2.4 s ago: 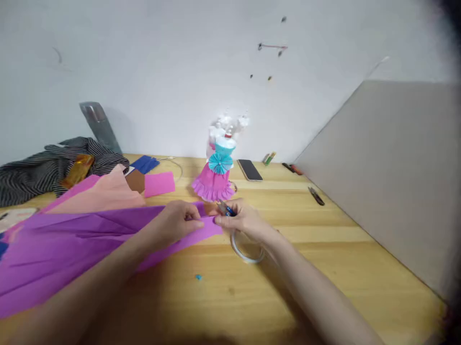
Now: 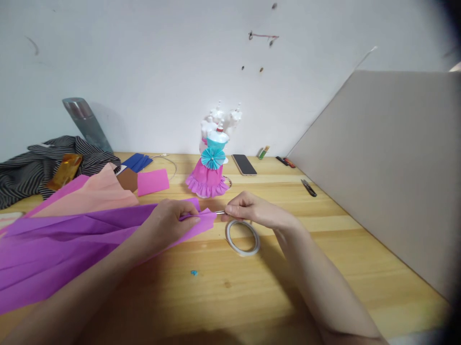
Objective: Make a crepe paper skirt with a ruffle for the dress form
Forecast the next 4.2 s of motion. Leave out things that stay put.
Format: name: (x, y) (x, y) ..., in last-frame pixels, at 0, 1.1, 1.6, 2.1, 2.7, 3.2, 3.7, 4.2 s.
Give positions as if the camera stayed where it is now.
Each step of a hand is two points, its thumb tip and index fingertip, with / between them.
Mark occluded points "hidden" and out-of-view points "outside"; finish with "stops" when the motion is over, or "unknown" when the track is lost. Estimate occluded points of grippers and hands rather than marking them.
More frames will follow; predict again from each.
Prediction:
purple crepe paper sheet: (86, 240) (84, 240) (77, 239) stops
small thread snips with blue handles: (225, 212) (227, 212) (226, 203) (222, 204) (220, 205) stops
left hand: (196, 219)/(195, 227) (197, 220)/(193, 228) (196, 212)/(190, 218) (199, 212)/(192, 219) (200, 215)/(192, 220) stops
right hand: (222, 211)/(241, 223) (227, 212)/(242, 226) (227, 208)/(217, 198) (221, 210)/(214, 199) (220, 210)/(213, 200) (220, 210)/(214, 201) (219, 209)/(215, 202) (216, 212)/(210, 202)

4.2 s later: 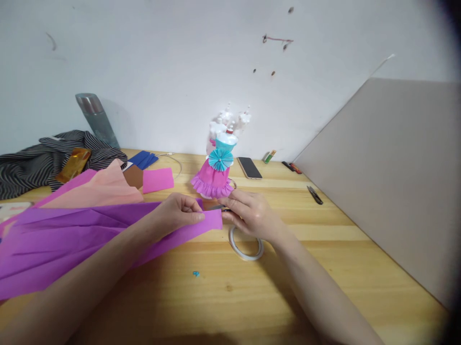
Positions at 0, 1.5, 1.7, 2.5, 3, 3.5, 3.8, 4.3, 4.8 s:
small thread snips with blue handles: (224, 207) (219, 207) (219, 207) (217, 208) (214, 210) (213, 211) (212, 212) (212, 213) (243, 202)
right hand: (223, 213)/(217, 203) (221, 215)/(213, 202) (220, 215)/(214, 202) (220, 215)/(215, 204) (220, 214)/(212, 204) (218, 214)/(210, 206) (219, 214)/(210, 208) (217, 214)/(211, 211) (221, 209)/(216, 192)

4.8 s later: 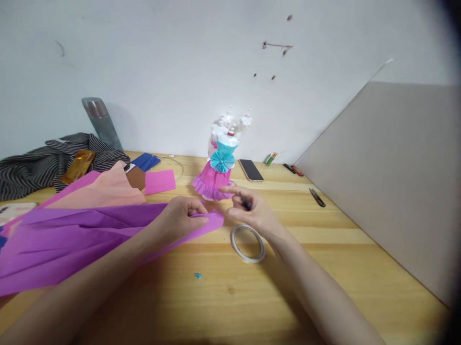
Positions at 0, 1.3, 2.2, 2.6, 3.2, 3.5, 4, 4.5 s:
purple crepe paper sheet: (92, 234) (74, 249) (67, 254) (68, 253) stops
small thread snips with blue handles: (245, 203) (225, 215) (220, 218) (219, 220) (216, 220) (215, 222) (212, 223) (211, 222)
left hand: (207, 219)/(204, 224) (176, 228)/(173, 234) (177, 232)/(174, 238) (176, 233)/(173, 238) (183, 233)/(179, 237) (188, 231)/(184, 233) (188, 232)/(184, 239) (187, 232)/(185, 240)
right hand: (222, 210)/(218, 193) (224, 223)/(216, 215) (223, 223)/(210, 209) (224, 225)/(209, 211) (221, 226)/(207, 211) (221, 227)/(205, 211) (221, 229)/(204, 213) (225, 224)/(204, 215)

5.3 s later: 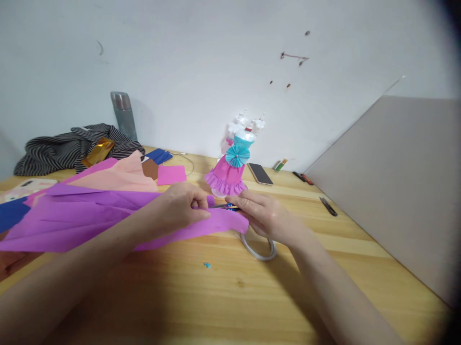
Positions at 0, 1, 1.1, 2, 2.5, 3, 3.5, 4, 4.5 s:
small thread snips with blue handles: (228, 206) (225, 208) (225, 208) (224, 208) (223, 209) (222, 209) (221, 210) (221, 211) (241, 219)
left hand: (202, 212)/(202, 219) (207, 214)/(199, 218) (207, 214)/(196, 216) (205, 213)/(201, 220) (205, 211)/(198, 218) (211, 213)/(200, 220) (213, 214)/(201, 221) (209, 214)/(199, 220) (211, 218)/(198, 223)
right hand: (242, 209)/(223, 201) (235, 216)/(221, 200) (234, 218)/(221, 200) (232, 218)/(219, 202) (231, 219)/(218, 201) (232, 219)/(219, 201) (233, 215)/(216, 205) (231, 216)/(217, 207) (230, 221)/(217, 199)

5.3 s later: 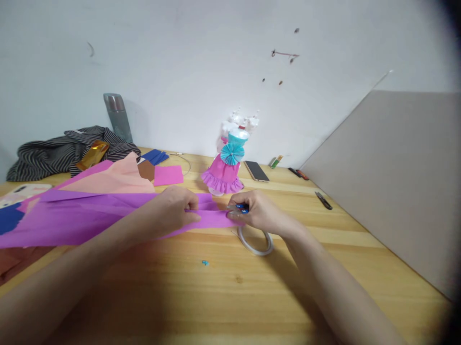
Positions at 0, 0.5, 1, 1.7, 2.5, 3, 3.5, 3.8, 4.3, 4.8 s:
small thread snips with blue handles: (241, 208) (240, 207) (238, 196) (235, 201) (227, 203) stops
left hand: (193, 214)/(186, 218) (200, 211)/(191, 216) (200, 208)/(193, 215) (200, 212)/(193, 219) (202, 210)/(194, 218) stops
right hand: (228, 214)/(237, 218) (226, 215)/(237, 218) (237, 200)/(233, 196) (234, 206)/(226, 200) (230, 207)/(223, 201) (226, 211)/(221, 201) (226, 211)/(222, 204) stops

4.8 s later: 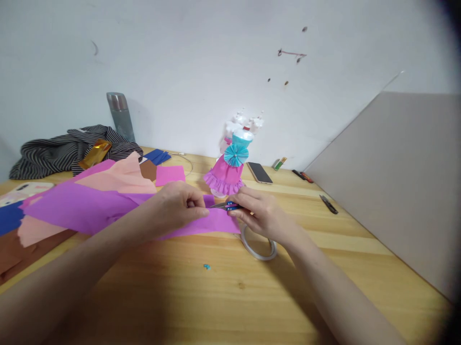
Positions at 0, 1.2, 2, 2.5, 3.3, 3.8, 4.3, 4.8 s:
small thread snips with blue handles: (228, 205) (226, 206) (225, 206) (225, 205) (224, 206) (246, 196) (231, 218) (232, 217)
left hand: (203, 211)/(198, 219) (199, 212)/(197, 220) (202, 211)/(195, 221) (202, 211)/(193, 218) (202, 211)/(193, 218) (199, 210)/(195, 218) (197, 220)/(189, 224) (175, 211)/(172, 221)
right hand: (231, 212)/(227, 209) (228, 213)/(224, 209) (228, 214)/(223, 209) (227, 213)/(222, 208) (226, 212)/(222, 211) (233, 202)/(228, 183) (212, 222)/(222, 230) (213, 220)/(221, 230)

